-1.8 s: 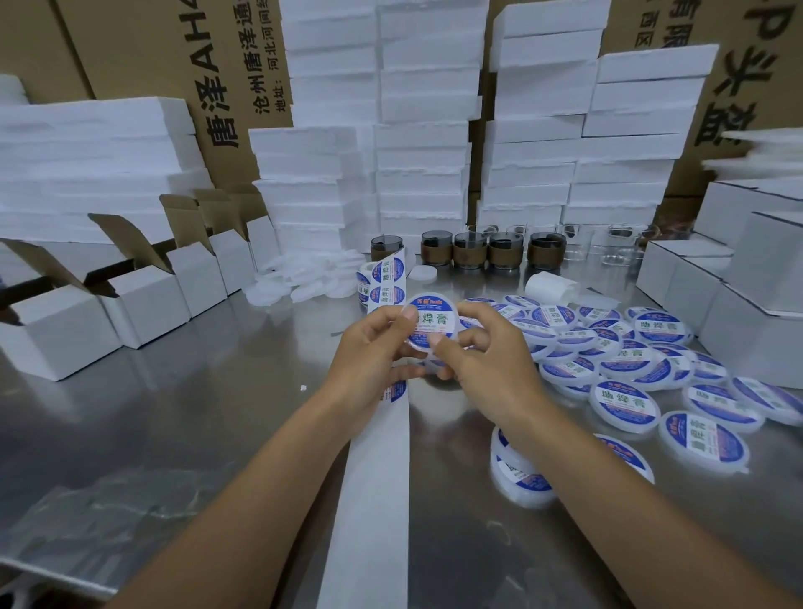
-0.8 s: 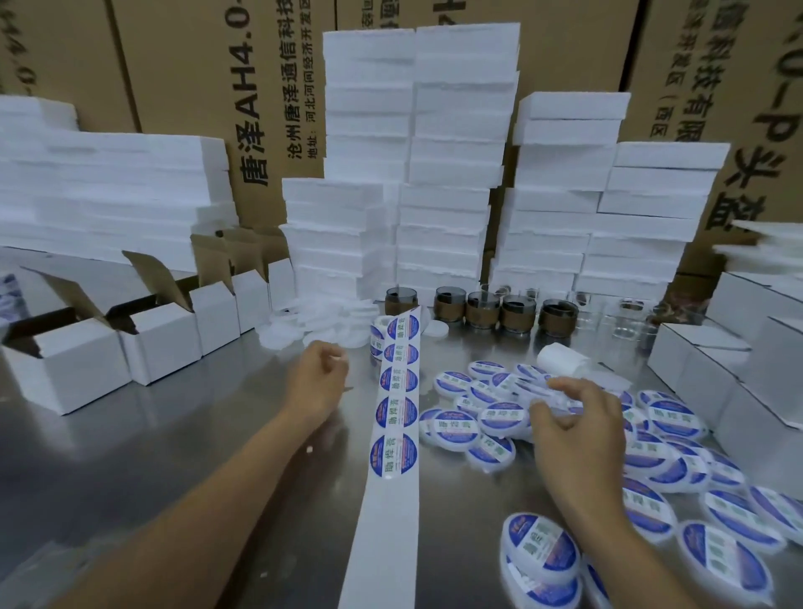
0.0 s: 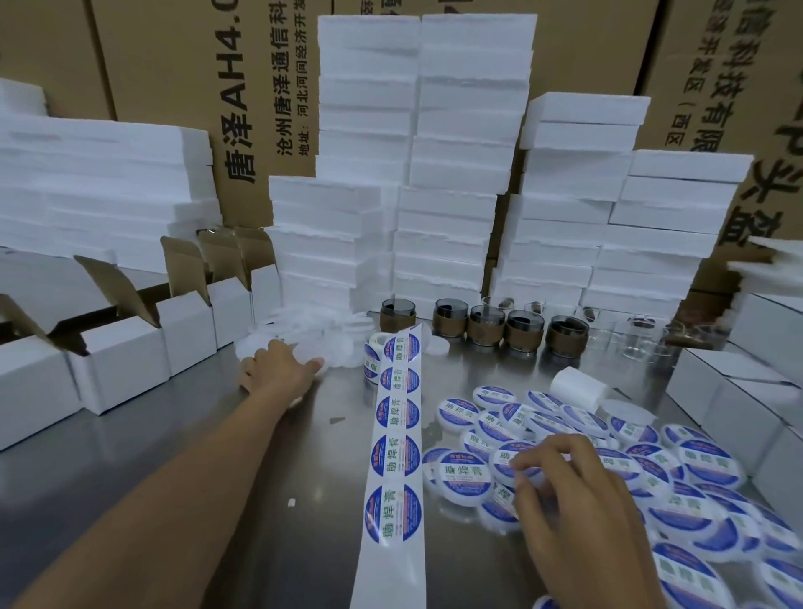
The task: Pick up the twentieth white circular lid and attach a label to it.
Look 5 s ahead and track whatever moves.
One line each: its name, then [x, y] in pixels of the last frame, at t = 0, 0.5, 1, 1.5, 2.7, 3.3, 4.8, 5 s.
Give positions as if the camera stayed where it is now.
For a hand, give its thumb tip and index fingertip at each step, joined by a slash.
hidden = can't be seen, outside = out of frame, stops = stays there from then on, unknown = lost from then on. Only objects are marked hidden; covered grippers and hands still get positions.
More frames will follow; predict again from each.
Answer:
white circular lid: [305, 359] [346, 368] [363, 436] [371, 438] [390, 467] [363, 435] [424, 451] [425, 451]
long strip of label backing paper: [393, 514] [393, 514] [389, 515] [439, 479] [425, 500] [414, 492] [390, 578] [390, 578]
round blue and white label: [393, 514] [393, 514] [389, 505] [445, 455] [431, 471] [482, 413] [421, 441] [421, 441]
round blue and white label: [395, 455] [395, 455] [400, 457] [453, 400] [438, 425] [420, 461] [394, 546] [394, 546]
round blue and white label: [398, 413] [398, 413] [402, 414] [453, 358] hidden [421, 409] hidden hidden
left hand: [317, 355]/[284, 352] [356, 371]/[357, 345] [369, 409]/[383, 407] [376, 401]/[391, 395] [428, 430]/[431, 445] [394, 394]/[391, 401] [389, 389]/[451, 403] [402, 396]/[453, 406]
right hand: [515, 500]/[513, 479] [505, 479]/[499, 476] [405, 492]/[414, 457] [456, 442]/[483, 414] [449, 460]/[442, 458] [507, 430]/[511, 436] [434, 443]/[441, 449] [436, 442]/[440, 449]

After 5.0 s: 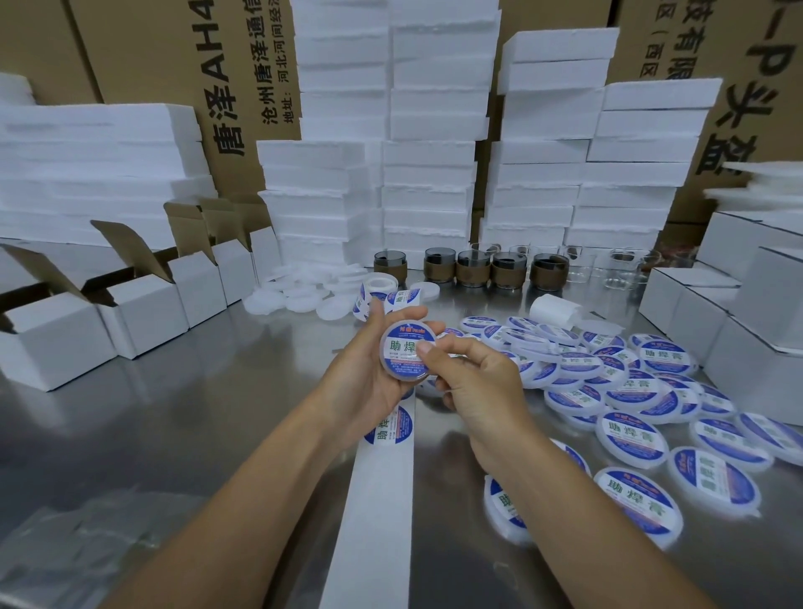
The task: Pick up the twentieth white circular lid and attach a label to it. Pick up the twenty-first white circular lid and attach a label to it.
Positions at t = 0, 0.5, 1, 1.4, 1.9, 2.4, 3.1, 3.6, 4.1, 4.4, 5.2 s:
white circular lid: [408, 349] [414, 354] [416, 355] [411, 349] [428, 345] [434, 342] [511, 349] hidden hidden hidden hidden
round blue and white label: [408, 349] [414, 354] [416, 355] [411, 349] [428, 345] [434, 342] [511, 349] hidden hidden hidden hidden
left hand: [384, 303]/[430, 313] [424, 344]/[437, 321] [419, 332]/[441, 319] [414, 326]/[432, 336] [440, 357]/[441, 337] [426, 345]/[428, 334] [383, 326]/[385, 316] [326, 310]/[324, 300] [343, 310]/[336, 317] [355, 290]/[350, 305] [394, 325]/[414, 332]
right hand: [417, 341]/[421, 348] [420, 344]/[439, 348] [427, 332]/[420, 337] [415, 343]/[420, 341] [444, 329]/[445, 341] [448, 324]/[449, 336] [517, 340]/[536, 314] [481, 338]/[491, 319] [471, 339]/[471, 327] [472, 341]/[471, 330] [405, 355]/[409, 354]

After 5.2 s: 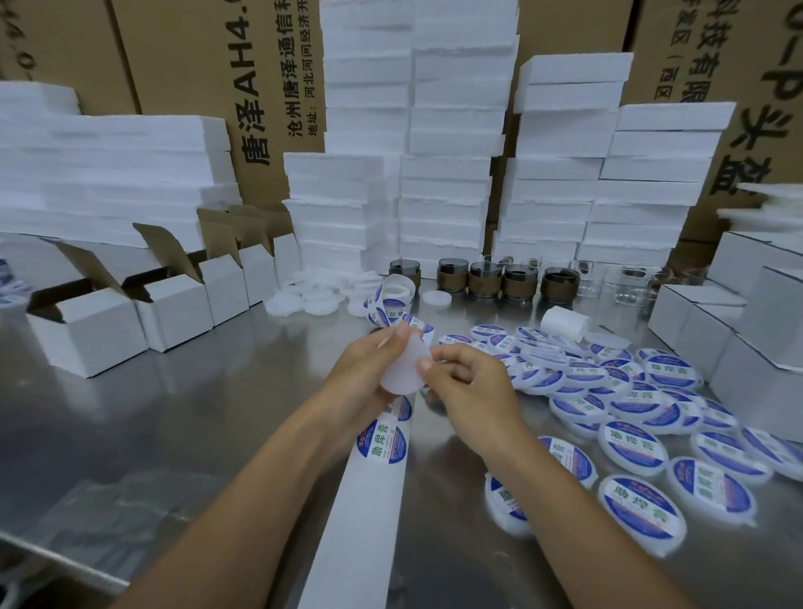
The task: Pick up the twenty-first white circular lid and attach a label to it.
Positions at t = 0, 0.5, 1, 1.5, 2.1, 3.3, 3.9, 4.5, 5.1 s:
white circular lid: [404, 364] [366, 346] [360, 345] [388, 370] [394, 375] [361, 346] [405, 358] [410, 360] [413, 361]
long strip of label backing paper: [376, 466] [372, 473] [394, 450] [415, 406] [418, 415] [378, 454] stops
round blue and white label: [381, 442] [377, 453] [400, 424] [441, 368] [441, 370] [459, 321] [410, 354] [410, 361] [413, 361]
round blue and white label: [397, 409] [389, 411] [404, 383] hidden hidden [394, 422] stops
left hand: [408, 328]/[427, 336] [369, 317]/[379, 315] [366, 313]/[375, 310] [429, 349]/[434, 355] [425, 343]/[437, 353] [367, 303]/[377, 314] [377, 303]/[429, 322] [383, 307]/[435, 328] [386, 307]/[437, 327]
right hand: [417, 357]/[421, 356] [361, 428]/[381, 369] [378, 403]/[395, 366] [426, 350]/[446, 345] [429, 351]/[435, 349] [472, 325]/[475, 321] [412, 347]/[424, 350] [413, 353]/[423, 354] [419, 353]/[427, 356]

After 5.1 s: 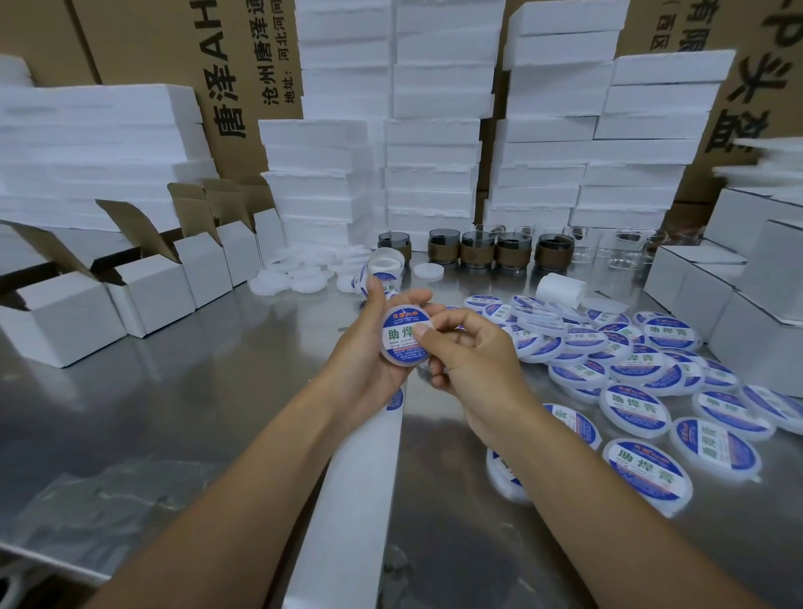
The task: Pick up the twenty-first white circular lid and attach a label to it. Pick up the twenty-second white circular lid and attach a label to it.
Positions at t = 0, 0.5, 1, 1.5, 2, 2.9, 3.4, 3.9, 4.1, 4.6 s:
white circular lid: [406, 334] [411, 335] [412, 337] [406, 329] [425, 323] [527, 294] [590, 321] hidden hidden hidden
round blue and white label: [406, 334] [411, 335] [412, 337] [406, 329] [425, 323] [527, 294] [590, 321] hidden hidden hidden
left hand: [376, 278]/[431, 298] [420, 303]/[442, 296] [421, 304]/[443, 291] [409, 299]/[426, 297] [442, 339]/[436, 312] [384, 320]/[372, 301] [368, 335]/[375, 317] [308, 291]/[308, 282] [310, 287]/[305, 279] [328, 260]/[328, 275]
right hand: [413, 325]/[421, 328] [419, 320]/[433, 330] [426, 309]/[447, 341] [412, 330]/[409, 342] [445, 308]/[437, 332] [540, 295]/[547, 290] [579, 312]/[583, 304] [530, 353]/[529, 334] [531, 357]/[529, 338] [522, 353]/[523, 347]

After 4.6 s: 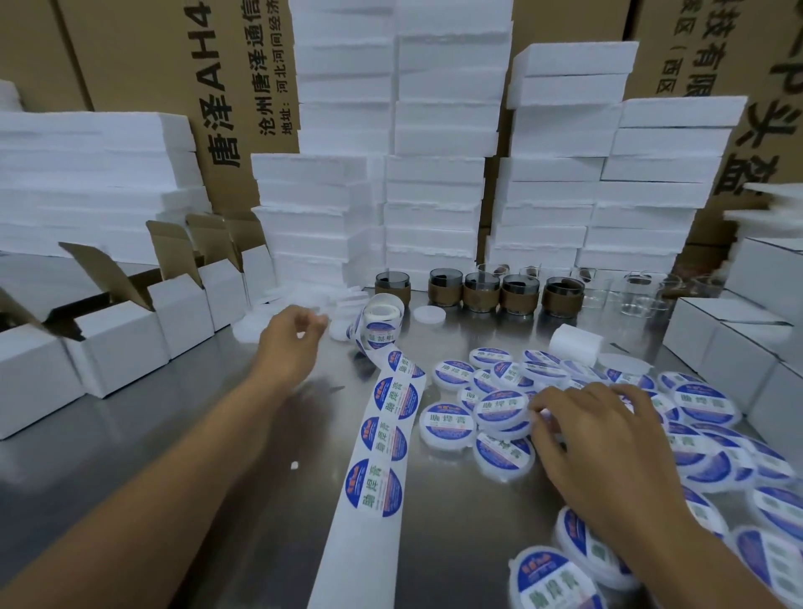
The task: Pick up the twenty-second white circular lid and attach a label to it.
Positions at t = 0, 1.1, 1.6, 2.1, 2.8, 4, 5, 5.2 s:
white circular lid: hidden [408, 423] [356, 435] [387, 434] [391, 434] [396, 422] [432, 421] [437, 424]
long strip of label backing paper: [370, 505] [370, 505] [370, 505] [391, 495] [430, 506] [412, 488] [422, 559] [422, 559]
round blue and white label: [373, 487] [373, 487] [373, 487] [404, 477] [435, 473] [465, 412] [440, 424] [439, 424]
left hand: [320, 311]/[319, 326] [420, 383]/[444, 397] [371, 405]/[382, 415] [396, 408]/[411, 408] [407, 408]/[426, 410] [404, 396]/[418, 394] [400, 361]/[469, 396] [410, 365]/[473, 398]
right hand: [542, 432]/[544, 426] [446, 421]/[449, 421] [479, 415]/[475, 414] [405, 476]/[419, 433] [432, 475]/[426, 443] [489, 397]/[484, 411] [453, 423]/[466, 420] [455, 423]/[464, 417]

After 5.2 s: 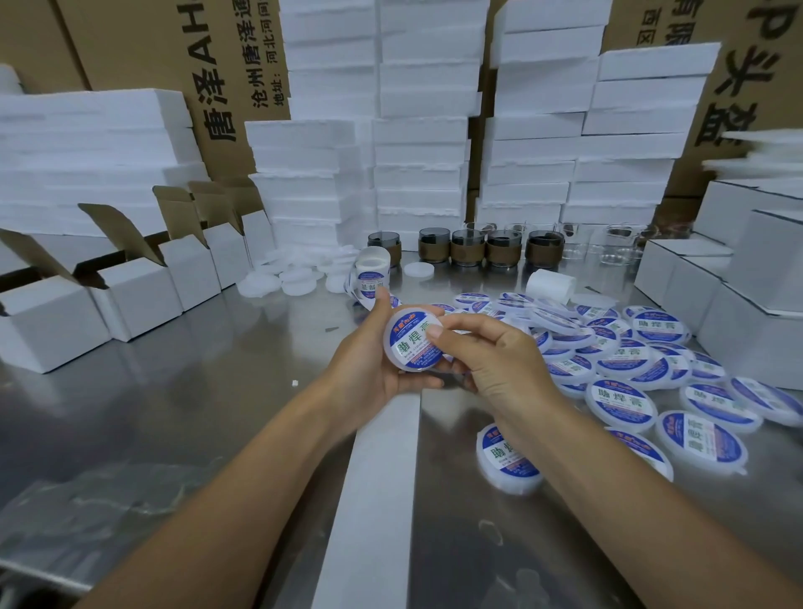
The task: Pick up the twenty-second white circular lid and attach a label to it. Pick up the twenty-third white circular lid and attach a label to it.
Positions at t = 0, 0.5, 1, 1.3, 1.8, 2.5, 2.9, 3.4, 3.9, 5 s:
white circular lid: [413, 338] [415, 340] [420, 344] [420, 349] [420, 347] [438, 333] [438, 329] [443, 329] [495, 299] hidden
round blue and white label: [415, 339] [415, 340] [419, 344] [419, 349] [419, 348] [436, 335] [436, 331] [442, 329] [495, 300] hidden
left hand: [388, 289]/[443, 316] [396, 294]/[446, 317] [421, 303]/[459, 320] [436, 322]/[462, 328] [435, 316]/[451, 333] [433, 322]/[449, 327] [436, 316]/[450, 322] [433, 322]/[442, 327] [398, 302]/[407, 304] [291, 283]/[291, 277]
right hand: [424, 329]/[431, 324] [426, 331]/[432, 327] [430, 326]/[439, 328] [429, 324]/[445, 320] [434, 327]/[421, 342] [443, 315]/[447, 319] [433, 324]/[450, 307] [460, 307]/[458, 315] [506, 300]/[509, 279] [515, 345]/[523, 333]

